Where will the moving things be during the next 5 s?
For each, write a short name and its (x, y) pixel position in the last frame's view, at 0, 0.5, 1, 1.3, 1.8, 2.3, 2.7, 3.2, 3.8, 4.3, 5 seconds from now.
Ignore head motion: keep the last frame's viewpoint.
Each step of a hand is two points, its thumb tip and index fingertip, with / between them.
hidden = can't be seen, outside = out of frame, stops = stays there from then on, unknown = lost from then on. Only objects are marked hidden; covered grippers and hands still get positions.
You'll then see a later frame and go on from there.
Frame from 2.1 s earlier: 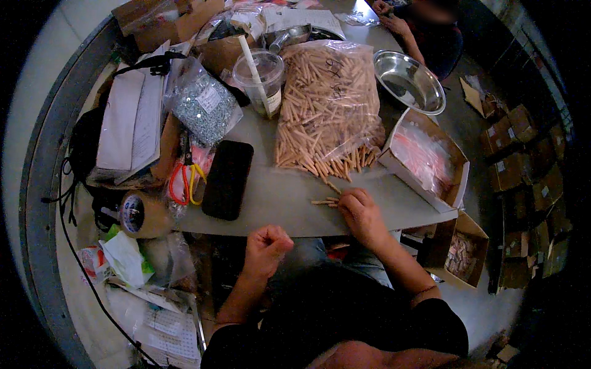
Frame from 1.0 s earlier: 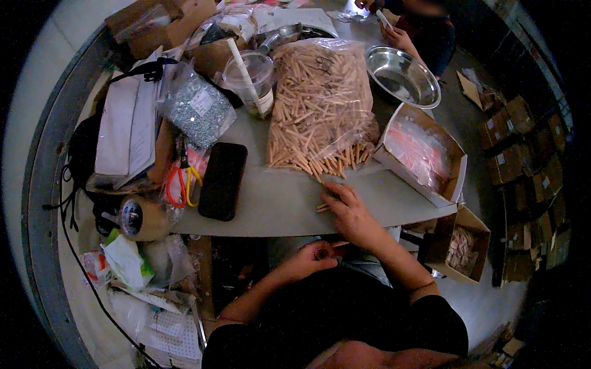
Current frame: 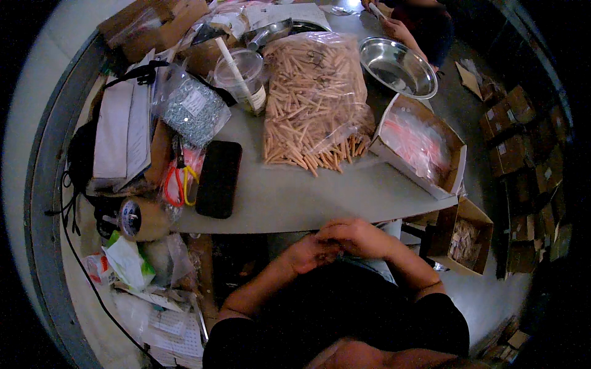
small clear zip bag: (326, 256) (347, 241) hidden hidden hidden hidden (485, 237) hidden hidden hidden hidden
left hand: (333, 249)/(339, 241) (359, 250)/(360, 234) (371, 230)/(368, 229) (388, 224)/(386, 222) (405, 230)/(401, 225) (409, 227)/(405, 224) (493, 280)/(501, 258) unknown
right hand: (334, 248)/(319, 239) (355, 253)/(347, 246) (375, 233)/(378, 225) (395, 232)/(396, 225) (403, 233)/(404, 227) (418, 241)/(419, 237) (477, 240)/(481, 240) (417, 219)/(423, 214) (377, 213)/(381, 204) (377, 217)/(379, 210) (320, 174)/(329, 143)

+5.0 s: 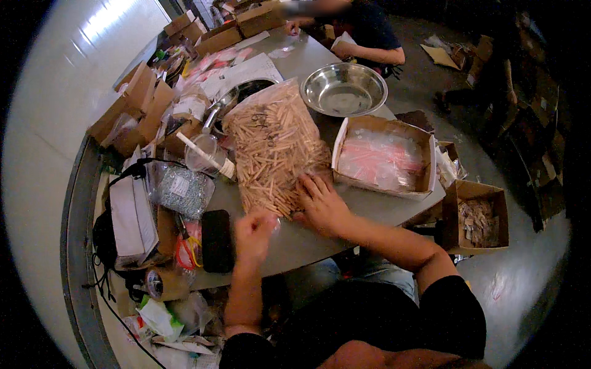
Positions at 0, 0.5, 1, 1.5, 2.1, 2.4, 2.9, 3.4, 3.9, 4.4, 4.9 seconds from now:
small clear zip bag: (273, 223) (279, 247) hidden hidden (353, 267) (354, 266) (357, 269) (358, 273) (361, 264) (368, 260) (374, 248)
bunch of wooden dowels: hidden hidden (333, 216) (349, 217) (343, 216) (341, 218) (352, 233) (356, 248) (360, 264) (366, 261) hidden
left hand: (273, 217)/(273, 219) (290, 245)/(283, 242) (309, 229)/(303, 225) (321, 246)/(315, 245) (365, 275)/(363, 272) (364, 268)/(362, 266) (365, 263)/(366, 261) (368, 269)/(370, 261) (373, 279)/(375, 259) (380, 275)/(378, 252) (384, 269)/(381, 234)
right hand: (299, 216)/(299, 187) (297, 225)/(293, 194) (333, 233)/(336, 198) (363, 235)/(363, 219) (357, 225)/(351, 211) (358, 230)/(342, 220) (367, 232)/(358, 224) (366, 259)/(352, 255) (368, 268)/(360, 258) (375, 265)/(369, 254) (382, 260)/(380, 252)

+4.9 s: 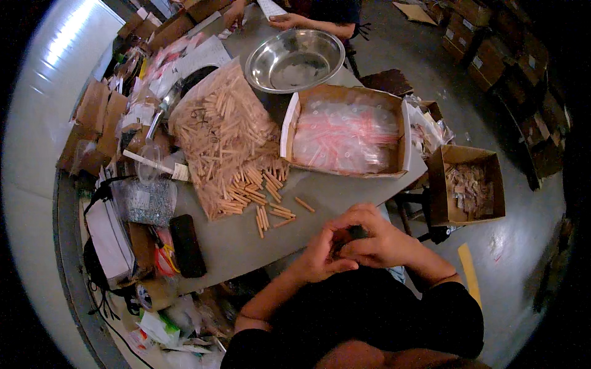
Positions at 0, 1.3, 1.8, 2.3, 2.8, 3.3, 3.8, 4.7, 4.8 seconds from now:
small clear zip bag: (341, 244) (460, 178) hidden hidden hidden hidden hidden hidden hidden
small clear zip bag: hidden hidden (287, 175) (299, 269) (317, 261) (323, 266) (321, 260) (318, 265) (318, 264)
bunch of wooden dowels: (283, 214) (283, 214) (283, 214) (278, 214) (293, 231) (294, 253) (298, 258) (310, 270) (310, 269)
left hand: (356, 264)/(349, 224) (309, 132)/(308, 131) (279, 159)/(281, 157) (295, 273)/(296, 268) (326, 262)/(327, 261) (325, 258)/(329, 251) (335, 265)/(336, 252) (318, 253)/(321, 254) (318, 252)/(321, 253)
right hand: (350, 256)/(345, 250) (451, 188)/(458, 194) (315, 208)/(309, 202) (297, 225)/(290, 214) (314, 228)/(301, 220) (319, 253)/(302, 253) (320, 258)/(308, 256) (312, 240)/(304, 234) (312, 240)/(303, 234)

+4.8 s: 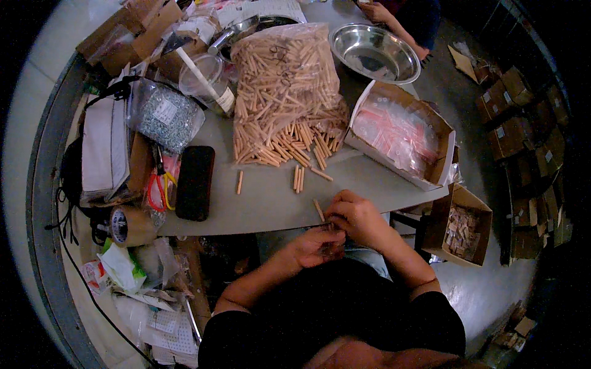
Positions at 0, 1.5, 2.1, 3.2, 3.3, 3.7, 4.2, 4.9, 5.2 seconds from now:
small clear zip bag: (331, 245) (368, 229) (473, 217) hidden hidden hidden hidden hidden hidden
small clear zip bag: hidden hidden hidden (266, 182) (249, 198) (298, 250) (319, 248) (319, 250) (327, 234)
bunch of wooden dowels: (328, 247) hidden (476, 217) hidden hidden hidden hidden hidden hidden
bunch of wooden dowels: (299, 179) (299, 179) (299, 179) (299, 179) (299, 179) (300, 184) (308, 208) (317, 247) hidden
left hand: (336, 232)/(337, 235) (364, 228)/(364, 224) (379, 120)/(383, 116) (268, 164)/(262, 169) (256, 196)/(248, 201) (305, 253)/(302, 255) (326, 244)/(330, 240) (326, 240)/(332, 234) (332, 250)/(340, 227)
right hand: (335, 218)/(329, 210) (374, 234)/(376, 228) (466, 222)/(470, 226) (333, 186)/(331, 177) (328, 181)/(326, 172) (318, 186)/(307, 177) (321, 210)/(307, 201) (329, 240)/(313, 232) (335, 244)/(325, 239)

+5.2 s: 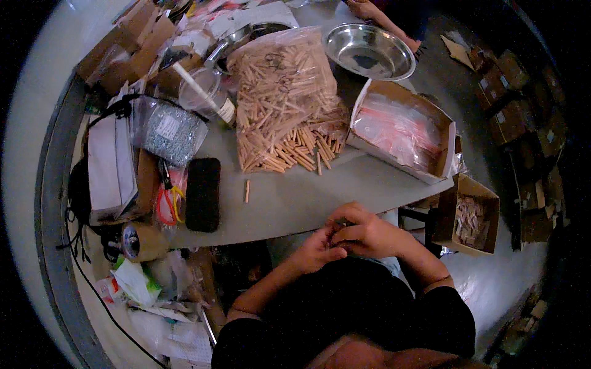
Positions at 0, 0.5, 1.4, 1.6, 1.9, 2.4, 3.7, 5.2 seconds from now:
small clear zip bag: (336, 235) (352, 231) hidden hidden hidden hidden hidden hidden
small clear zip bag: hidden hidden hidden (370, 127) (340, 133) (243, 258) (311, 253) (342, 239)
bunch of wooden dowels: hidden hidden hidden hidden hidden hidden (343, 193) (341, 240)
left hand: (343, 251)/(349, 227) (348, 226)/(346, 223) (371, 134)/(362, 127) (374, 121)/(366, 119) (332, 120)/(334, 119) (237, 253)/(236, 255) (328, 263)/(322, 254) (356, 260)/(357, 237)
right hand: (344, 245)/(335, 241) (361, 233)/(362, 225) (457, 209)/(459, 211) (430, 207)/(435, 206) (387, 213)/(391, 209) (278, 205)/(269, 198) (354, 205)/(354, 184) (355, 250)/(349, 241)

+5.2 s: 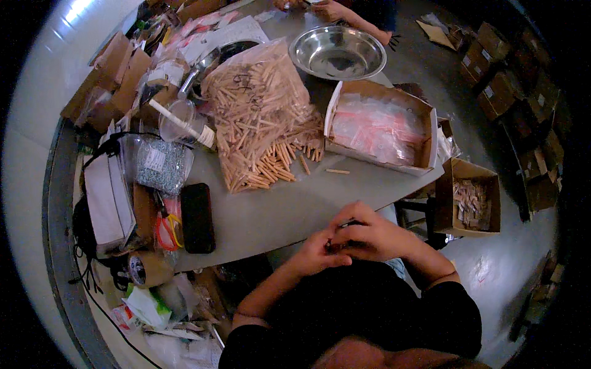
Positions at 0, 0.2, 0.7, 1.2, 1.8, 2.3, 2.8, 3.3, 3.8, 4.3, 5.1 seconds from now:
small clear zip bag: (333, 244) (337, 236) (361, 227) (392, 231) (473, 198) hidden hidden hidden hidden hidden hidden
small clear zip bag: hidden hidden hidden hidden hidden (350, 121) (300, 146) (263, 229) (295, 256) (320, 256) (323, 255)
bunch of wooden dowels: (332, 245) (335, 237) hidden hidden (473, 198) hidden hidden hidden hidden hidden hidden
bunch of wooden dowels: hidden hidden hidden hidden hidden hidden hidden (288, 186) (290, 199) (317, 200) (309, 214)
left hand: (350, 263)/(350, 240) (352, 252)/(350, 231) (358, 221)/(357, 218) (389, 225)/(388, 222) (350, 136)/(340, 129) (348, 120)/(342, 115) (299, 126)/(297, 120) (259, 223)/(259, 217) (296, 261)/(295, 260) (336, 265)/(331, 258) (327, 244)/(331, 237)
right hand: (346, 254)/(339, 246) (348, 250)/(345, 242) (366, 226)/(367, 217) (396, 236)/(396, 231) (472, 198)/(476, 195) (376, 199)/(375, 186) (320, 191)/(314, 180) (301, 200)/(293, 190) (297, 207)/(286, 196) (324, 211)/(320, 186) (325, 215)/(307, 204)

